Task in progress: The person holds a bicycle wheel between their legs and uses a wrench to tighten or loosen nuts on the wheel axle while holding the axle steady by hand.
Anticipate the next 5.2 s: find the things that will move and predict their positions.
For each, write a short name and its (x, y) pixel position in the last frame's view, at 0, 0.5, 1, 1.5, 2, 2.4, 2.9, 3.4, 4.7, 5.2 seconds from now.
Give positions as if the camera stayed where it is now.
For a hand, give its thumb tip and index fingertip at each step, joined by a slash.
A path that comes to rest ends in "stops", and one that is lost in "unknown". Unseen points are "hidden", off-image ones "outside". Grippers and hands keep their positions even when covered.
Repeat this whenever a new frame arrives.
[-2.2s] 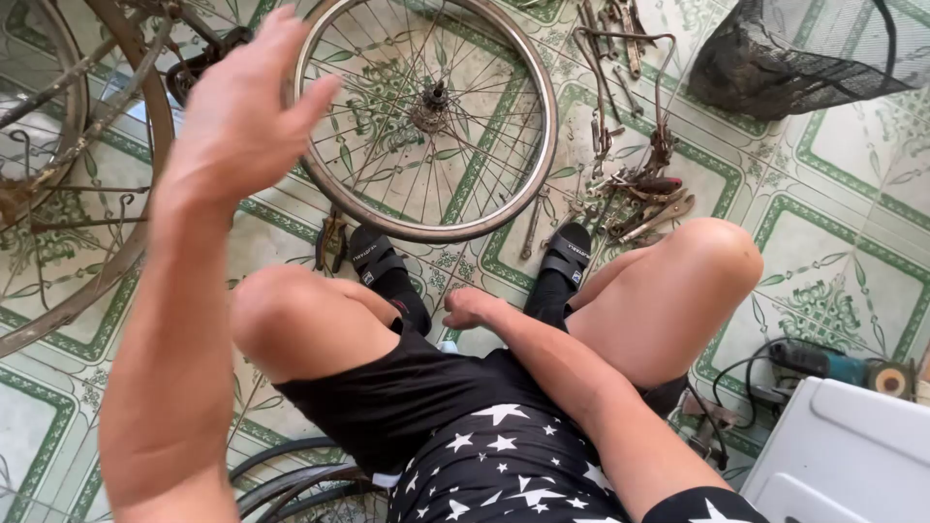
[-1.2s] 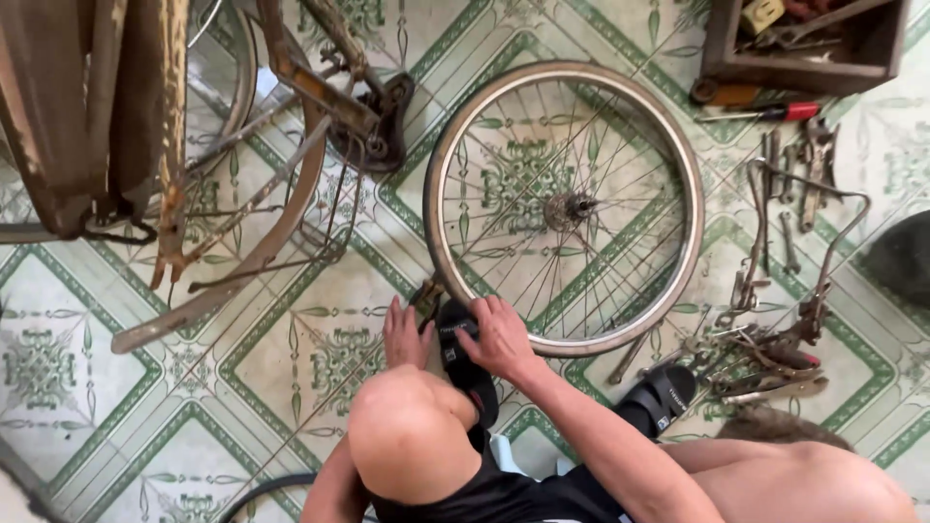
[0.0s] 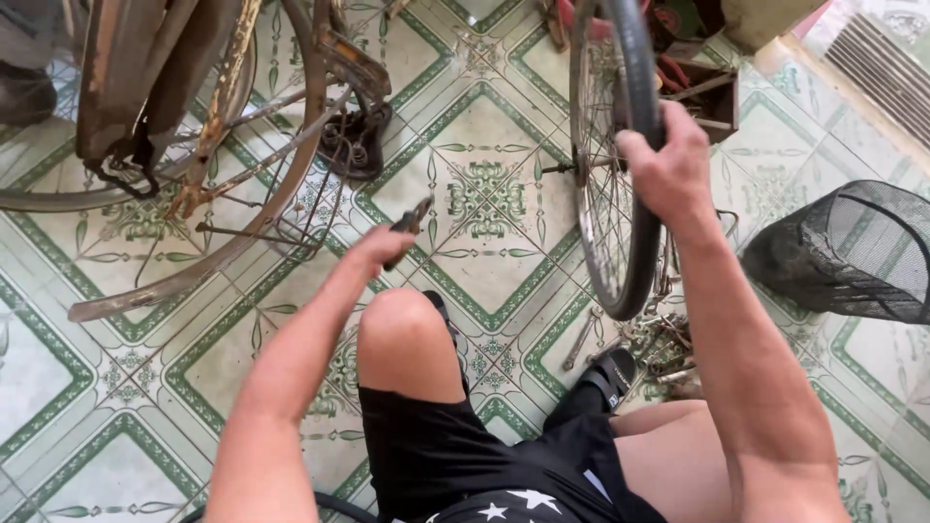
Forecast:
spoked bicycle wheel with black tire: (610, 153) (627, 199) (641, 204) (632, 196) (623, 195) (615, 195) (602, 198) (625, 183) (555, 207) (549, 223)
dark-handled pliers: (408, 227) (514, 204) (545, 238) (550, 219) (556, 213) (568, 208) (647, 198) (722, 198) (659, 213) (613, 195)
left hand: (411, 240)/(409, 243) (477, 221)/(470, 226) (502, 263)/(496, 263) (519, 253)/(509, 260) (521, 248)/(505, 244) (533, 246)/(516, 228) (548, 271)/(546, 244) (514, 272)/(520, 264) (518, 272)/(512, 255) (484, 307)/(493, 295)
right hand: (627, 134)/(639, 115) (674, 176)/(681, 165) (676, 180)/(689, 162) (669, 176)/(679, 161) (653, 172)/(664, 154) (654, 173)/(664, 154) (591, 220)/(620, 188) (564, 234)/(600, 195) (556, 345)/(574, 347) (547, 340)/(551, 344)

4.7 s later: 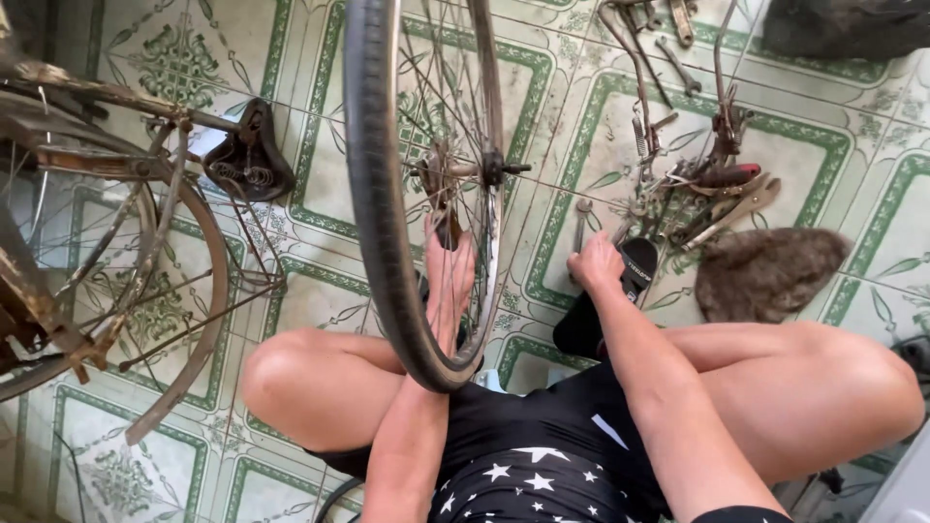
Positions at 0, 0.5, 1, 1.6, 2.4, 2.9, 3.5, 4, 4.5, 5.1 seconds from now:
spoked bicycle wheel with black tire: (429, 171) (457, 175) (450, 149) (461, 157) (444, 165) (442, 163) (437, 157) (457, 178) (439, 160) (441, 156)
dark-handled pliers: (442, 200) (429, 180) (417, 162) (431, 187) hidden hidden hidden hidden hidden hidden
steel combination wrench: (580, 232) (574, 236) (539, 210) (505, 193) (508, 160) (543, 200) (513, 216) (520, 193) (517, 105) (531, 207)
left hand: (465, 233)/(452, 217) (468, 270)/(470, 254) (450, 206)/(451, 189) (476, 218)/(437, 200) (457, 237)/(448, 222) (453, 239)/(452, 227) (447, 242)/(455, 234) (435, 232)/(448, 222) (467, 237)/(474, 235) (471, 241)/(474, 233)
right hand: (576, 253)/(601, 243) (566, 252)/(576, 251) (555, 228)/(540, 221) (521, 206)/(525, 224) (522, 153)/(511, 145) (539, 207)/(538, 200) (506, 214)/(496, 201) (522, 197)/(516, 187) (523, 120)/(510, 114) (524, 215)/(527, 204)

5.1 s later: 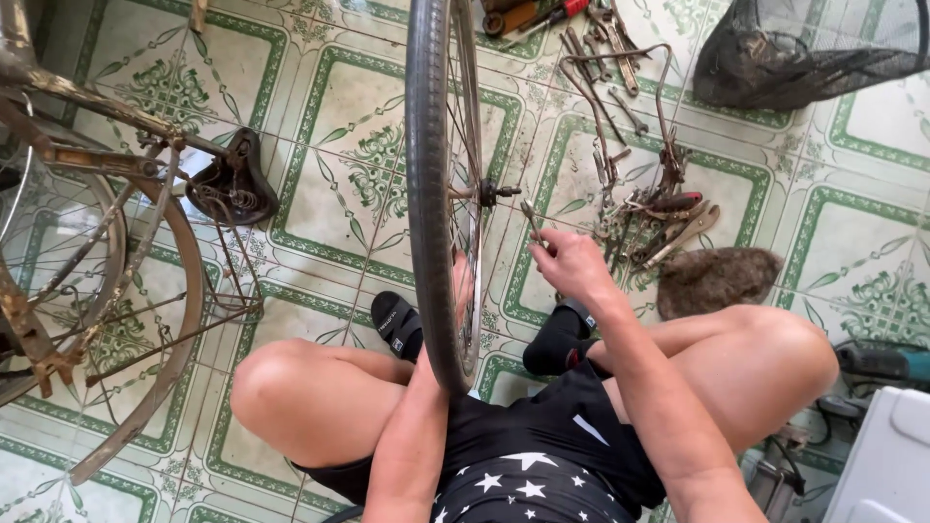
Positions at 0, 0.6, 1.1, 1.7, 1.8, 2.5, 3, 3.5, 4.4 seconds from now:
spoked bicycle wheel with black tire: (443, 189) (438, 192) (449, 205) (448, 194) (459, 193) (491, 189) (489, 195) (469, 188) (465, 195)
steel combination wrench: (541, 240) (524, 230) (547, 171) (568, 208) (568, 210) (581, 202) (578, 208) (546, 248) (533, 233)
left hand: (471, 271)/(472, 262) (471, 283)/(469, 266) (466, 294)/(470, 270) (468, 286)/(478, 256) (474, 285)/(481, 253) (476, 275)/(472, 237) (477, 243)/(479, 236) (447, 234)/(464, 233) (444, 239)/(461, 242)
right hand: (531, 246)/(533, 236) (521, 240)/(520, 217) (551, 169)/(532, 168) (551, 202)/(551, 214) (550, 203)/(550, 213) (562, 197)/(560, 207) (561, 201)/(556, 211) (543, 256)/(538, 244) (526, 238)/(523, 220)

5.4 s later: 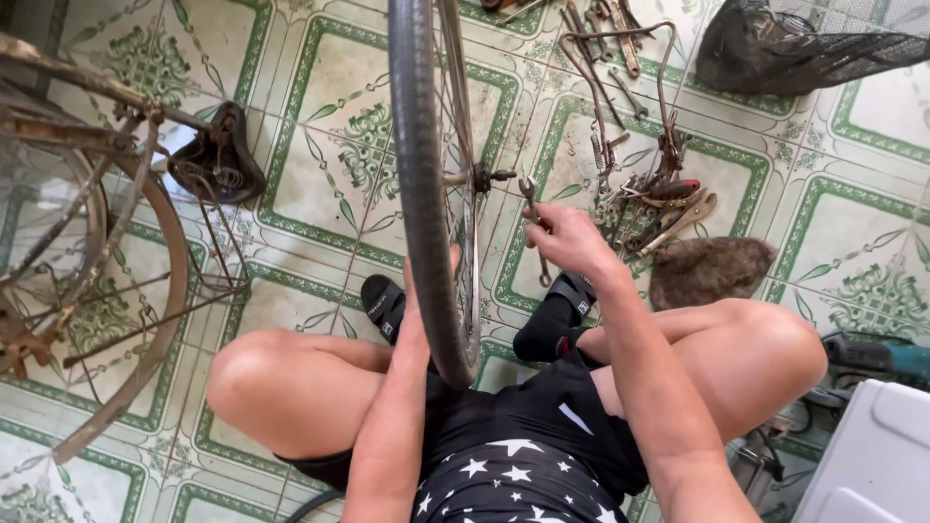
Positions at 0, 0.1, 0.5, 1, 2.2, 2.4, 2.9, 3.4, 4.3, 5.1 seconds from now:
spoked bicycle wheel with black tire: (434, 179) (433, 177) (435, 177) (451, 181) (494, 143) (484, 152) (458, 173) (475, 173) (457, 177) (449, 181)
dark-handled pliers: hidden hidden hidden (423, 226) (446, 207) (441, 210) (432, 213) (436, 215) (433, 215) hidden
steel combination wrench: (535, 230) (536, 233) (521, 213) (515, 212) (549, 199) (548, 216) (539, 218) (537, 212) (509, 188) (535, 137)
left hand: (435, 237)/(441, 227) (429, 231)/(438, 222) (426, 227)/(437, 225) (459, 244)/(421, 227) (475, 233)/(437, 211) (472, 235)/(439, 217) (468, 237)/(445, 222) (468, 238)/(433, 221) (467, 246)/(434, 222) (434, 227)/(452, 229)
right hand: (532, 227)/(527, 216) (527, 229)/(523, 217) (510, 208)/(517, 205) (501, 202)/(514, 207) (535, 218)/(541, 214) (542, 210)/(543, 207) (531, 214)/(530, 213) (536, 222)/(541, 218) (505, 192)/(502, 184) (534, 132)/(528, 129)

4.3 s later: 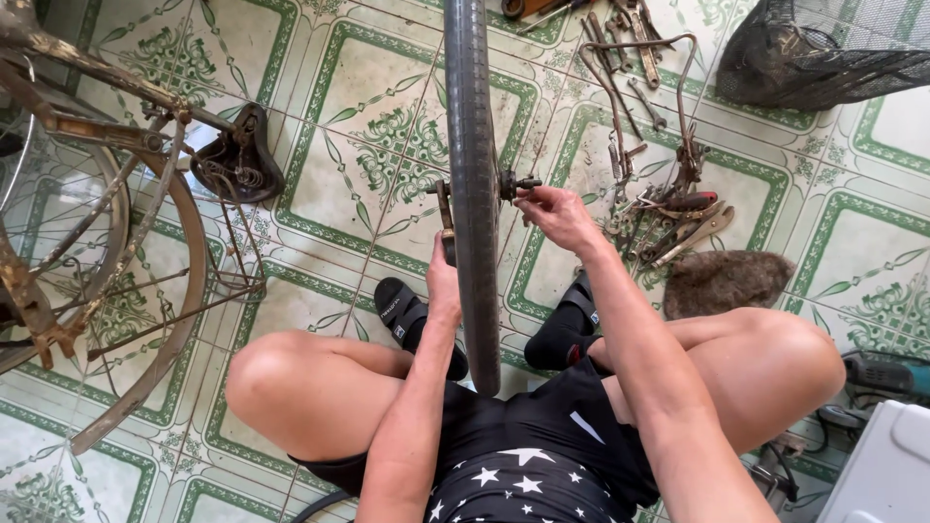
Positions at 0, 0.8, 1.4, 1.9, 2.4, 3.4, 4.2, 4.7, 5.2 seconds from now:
spoked bicycle wheel with black tire: (472, 186) (467, 189) (453, 186) (472, 180) (456, 183) (460, 186) (483, 184) (469, 186) (468, 189)
steel combination wrench: (525, 200) (557, 151) (538, 233) (538, 230) (530, 210) (562, 232) (542, 228) (526, 207) (545, 173)
left hand: (479, 256)/(446, 230) (449, 235)/(467, 239) (462, 247)/(456, 233) (479, 251)/(441, 225) (479, 258)/(469, 256) (463, 242)/(450, 230) (481, 251)/(450, 233) (472, 254)/(465, 242) (444, 238)/(465, 244)
right hand: (521, 204)/(518, 196) (556, 147)/(550, 143) (530, 224)/(534, 214) (524, 216)/(533, 212) (518, 208)/(521, 196) (549, 218)/(554, 214) (526, 209)/(533, 209) (519, 209)/(517, 208) (543, 177)/(535, 156)

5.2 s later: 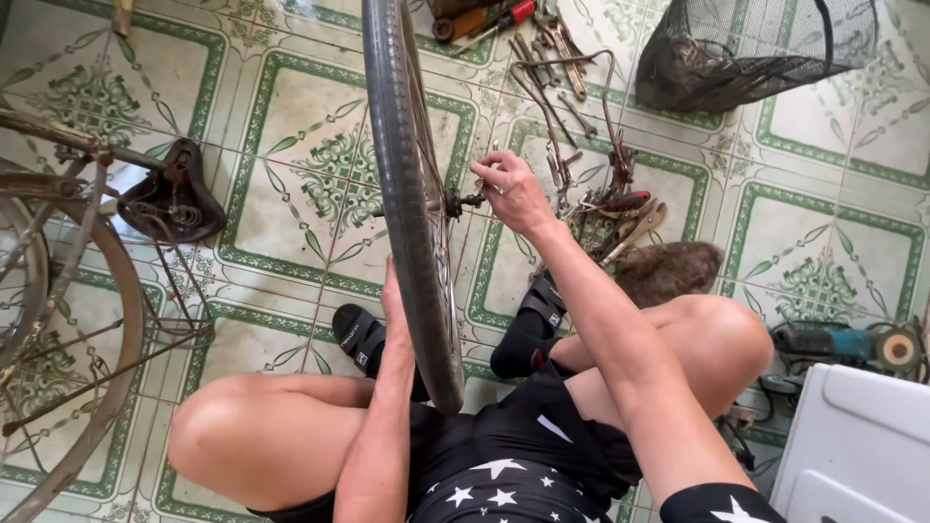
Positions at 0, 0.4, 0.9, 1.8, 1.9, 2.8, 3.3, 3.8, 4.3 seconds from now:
spoked bicycle wheel with black tire: (413, 203) (413, 199) (427, 194) (436, 197) (432, 199) (429, 205) (432, 199) stops
steel combination wrench: (485, 182) (504, 243) (506, 230) (490, 241) (488, 241) (489, 189) (515, 256) (504, 234) (493, 234)
left hand: (393, 255)/(415, 258) (427, 261)/(413, 246) (433, 258)/(404, 248) (442, 262)/(409, 246) (444, 262)/(410, 246) (432, 270)/(396, 248) (432, 261)/(404, 247) stops
right hand: (483, 185)/(474, 166) (499, 231)/(499, 231) (491, 218)/(497, 224) (479, 227)/(482, 209) (477, 230)/(475, 208) (491, 192)/(479, 173) (503, 247)/(502, 247) (489, 220)/(492, 206) (476, 221)/(490, 220)

